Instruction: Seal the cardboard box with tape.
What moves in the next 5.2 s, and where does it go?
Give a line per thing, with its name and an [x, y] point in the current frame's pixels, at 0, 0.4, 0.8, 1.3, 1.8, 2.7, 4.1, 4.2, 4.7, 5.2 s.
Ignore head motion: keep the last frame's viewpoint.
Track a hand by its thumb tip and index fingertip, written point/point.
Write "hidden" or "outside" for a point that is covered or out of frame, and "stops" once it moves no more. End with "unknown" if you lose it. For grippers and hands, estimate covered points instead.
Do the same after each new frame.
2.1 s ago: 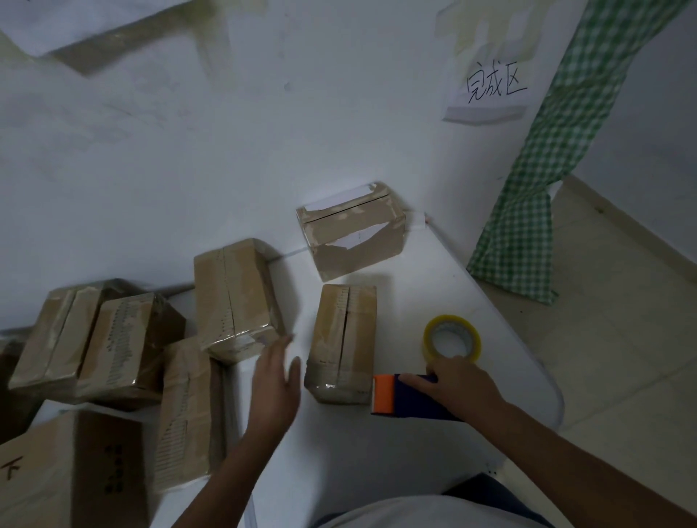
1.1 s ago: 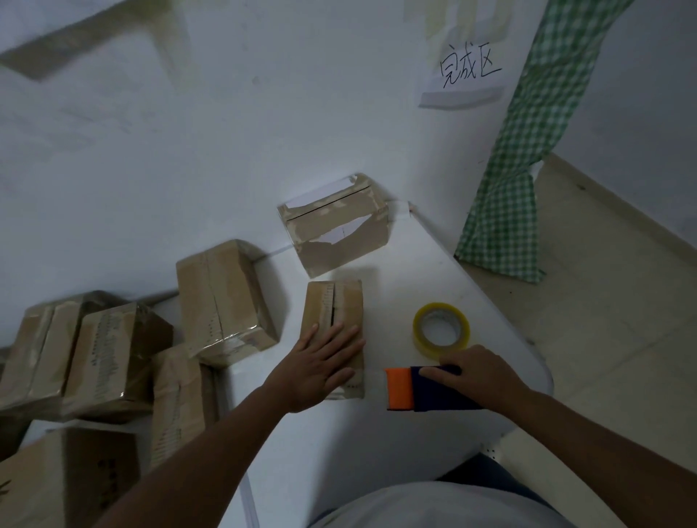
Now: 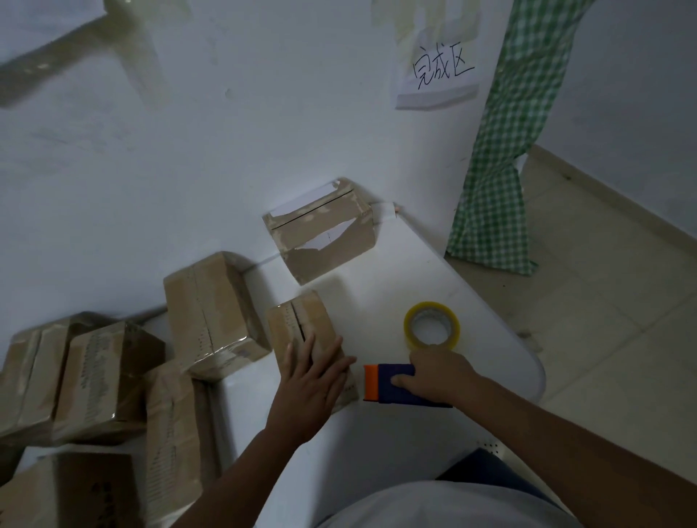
orange and blue tape dispenser: [408, 384] [416, 375] [430, 384] stops
left hand: [339, 380]/[349, 359] [338, 382]/[349, 354] [341, 385]/[344, 353] [346, 401]/[342, 357] [347, 418]/[341, 358] [334, 417]/[345, 357] [255, 409]/[276, 414] [264, 417]/[275, 417] [273, 410]/[280, 415] [290, 395]/[293, 395]
right hand: [389, 376]/[420, 376] [407, 375]/[423, 370] [369, 368]/[366, 386] [375, 382]/[371, 392] [371, 377]/[364, 383] [368, 395]/[358, 376] [297, 420]/[290, 369] [302, 422]/[291, 371] stops

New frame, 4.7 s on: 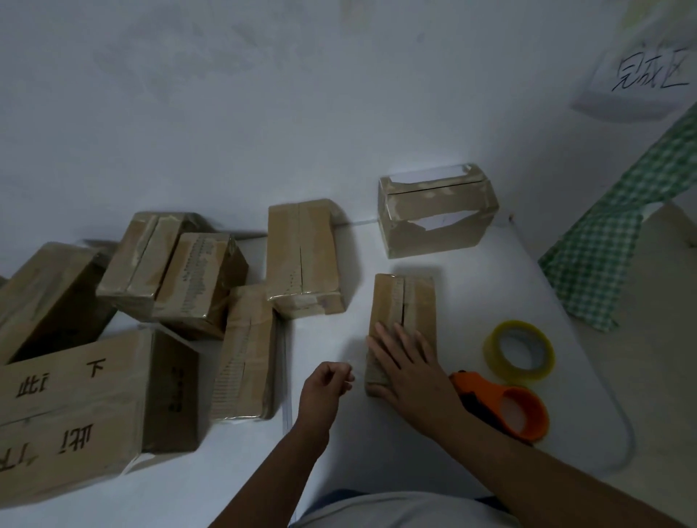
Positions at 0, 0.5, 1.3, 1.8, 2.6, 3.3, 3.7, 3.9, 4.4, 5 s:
narrow brown cardboard box: [402, 332] [401, 332] [405, 334] [401, 335] [372, 341] [407, 356] [406, 353] [402, 352] [410, 322] [413, 322]
orange and blue tape dispenser: [501, 404] [501, 404] [501, 404] [501, 404] [501, 404] [501, 404] [496, 402] [498, 402] [496, 384] [488, 389]
left hand: [346, 368]/[351, 374] [362, 360]/[364, 360] [349, 360]/[346, 339] [434, 353]/[396, 293] [350, 367]/[384, 328] [407, 372]/[395, 323] [413, 413]/[417, 358] [406, 411]/[410, 358] [419, 363]/[425, 310] [444, 346]/[454, 351]
right hand: [372, 387]/[374, 336] [374, 385]/[375, 338] [377, 374]/[373, 327] [454, 354]/[464, 323] [443, 364]/[445, 347] [452, 383]/[447, 393] [483, 415]/[499, 416] [488, 416]/[500, 413] [518, 385]/[514, 386] [503, 369]/[506, 388]

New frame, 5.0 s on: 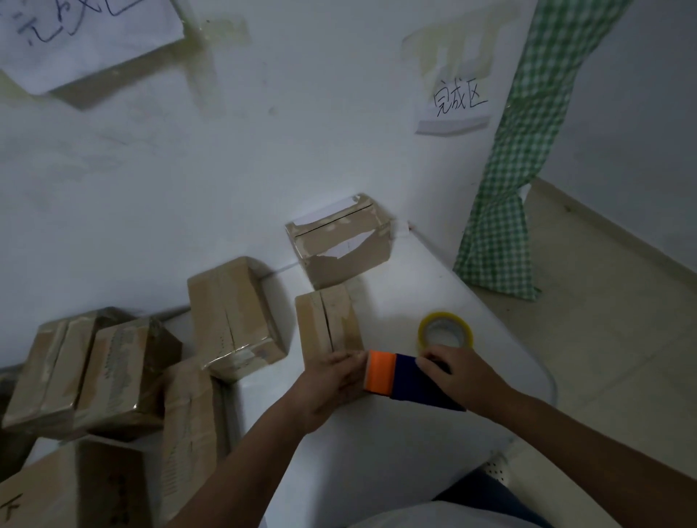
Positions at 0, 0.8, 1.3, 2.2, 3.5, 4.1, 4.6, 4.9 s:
orange and blue tape dispenser: [414, 380] [435, 373] [431, 354] [405, 374] [417, 378] [433, 379] [437, 378] [431, 375]
left hand: [363, 354]/[373, 356] [278, 383]/[283, 383] [288, 388]/[287, 388] [305, 380]/[281, 381] [368, 366]/[374, 337] [367, 368]/[371, 338] [363, 368]/[370, 350] [366, 367]/[369, 364]
right hand: [416, 357]/[423, 373] [415, 360]/[447, 361] [407, 340]/[429, 339] [383, 362]/[416, 358] [394, 366]/[430, 365] [419, 369]/[446, 366] [416, 365]/[451, 367] [416, 365]/[442, 362]

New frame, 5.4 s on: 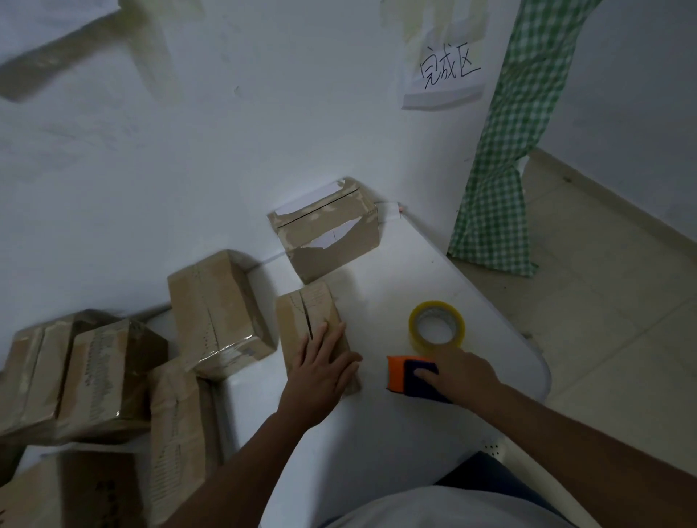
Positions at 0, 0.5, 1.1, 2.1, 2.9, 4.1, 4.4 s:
left hand: [351, 366]/[356, 357] [349, 365]/[356, 353] [337, 375]/[330, 338] [340, 392]/[330, 345] [340, 387]/[333, 343] [273, 409]/[283, 407] [280, 399]/[284, 400]
right hand: [418, 367]/[436, 363] [385, 359]/[387, 360] [371, 363]/[369, 373] [369, 362]/[366, 368] [361, 359]/[355, 346] [310, 392]/[302, 351] [309, 391]/[301, 352]

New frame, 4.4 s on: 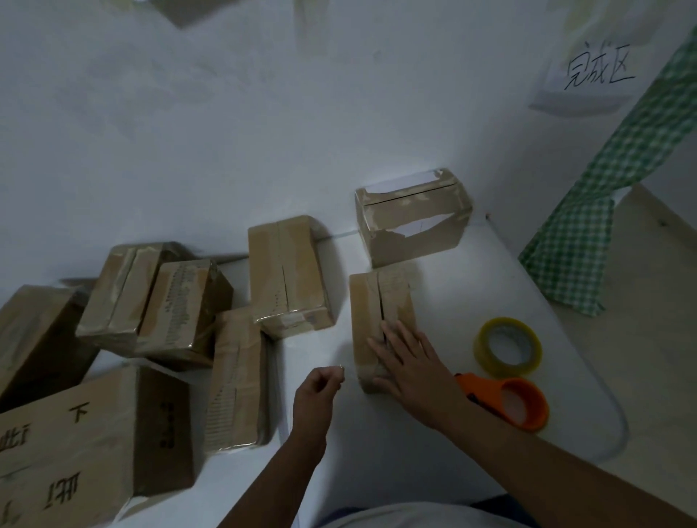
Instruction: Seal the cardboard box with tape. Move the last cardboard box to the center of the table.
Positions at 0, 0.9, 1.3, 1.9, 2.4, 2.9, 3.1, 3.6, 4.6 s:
narrow brown cardboard box: [384, 330] [385, 329] [396, 323] [358, 338] [332, 348] [304, 376] [299, 382] [312, 360] [312, 360]
cardboard box with torn white labels: [413, 216] [413, 216] [413, 216] [413, 216] [413, 216] [413, 216] [413, 216] [417, 212] [388, 260]
left hand: [341, 374]/[345, 377] [357, 356]/[372, 362] [338, 340]/[328, 329] [341, 330]/[331, 312] [341, 392]/[317, 326] [319, 378]/[300, 334] [340, 349]/[330, 316] [373, 287]/[368, 265] [383, 261]/[360, 245]
right hand: [375, 375]/[372, 335] [376, 374]/[372, 334] [402, 335]/[407, 305] [376, 344]/[380, 327] [383, 364]/[385, 349] [347, 345]/[349, 341] [387, 324]/[384, 323] [468, 197]/[476, 201] [431, 282]/[419, 286]

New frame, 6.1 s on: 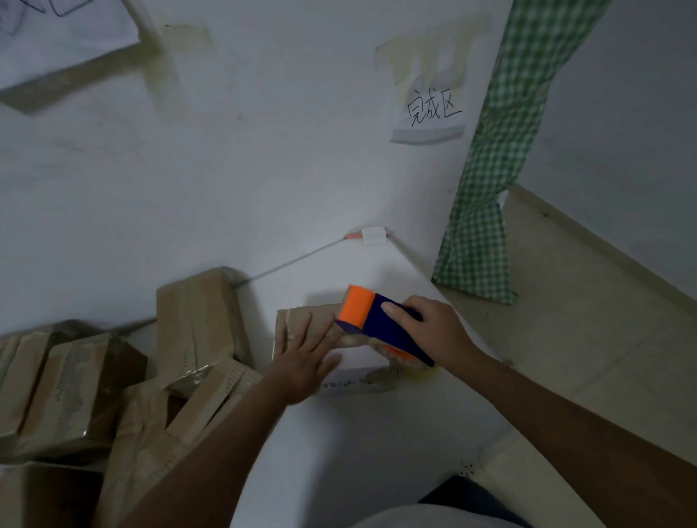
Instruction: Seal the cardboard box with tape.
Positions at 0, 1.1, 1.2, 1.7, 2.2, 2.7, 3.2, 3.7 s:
orange and blue tape dispenser: [384, 327] [358, 309] [355, 310] [353, 312] [370, 315] [360, 314] [355, 315] [353, 315]
cardboard box with torn white labels: [340, 351] [335, 336] [335, 336] [335, 336] [335, 336] [335, 336] [330, 333] [329, 329]
left hand: [334, 354]/[336, 321] [322, 288]/[334, 303] [325, 288]/[332, 300] [315, 305]/[323, 304] [252, 305]/[257, 307] [258, 312]/[260, 316] [277, 326]/[283, 331] [280, 306]/[288, 315]
right hand: [386, 304]/[401, 324] [354, 285]/[370, 301] [352, 286]/[368, 300] [347, 290]/[368, 303] [352, 294]/[384, 306] [339, 295]/[374, 302] stops

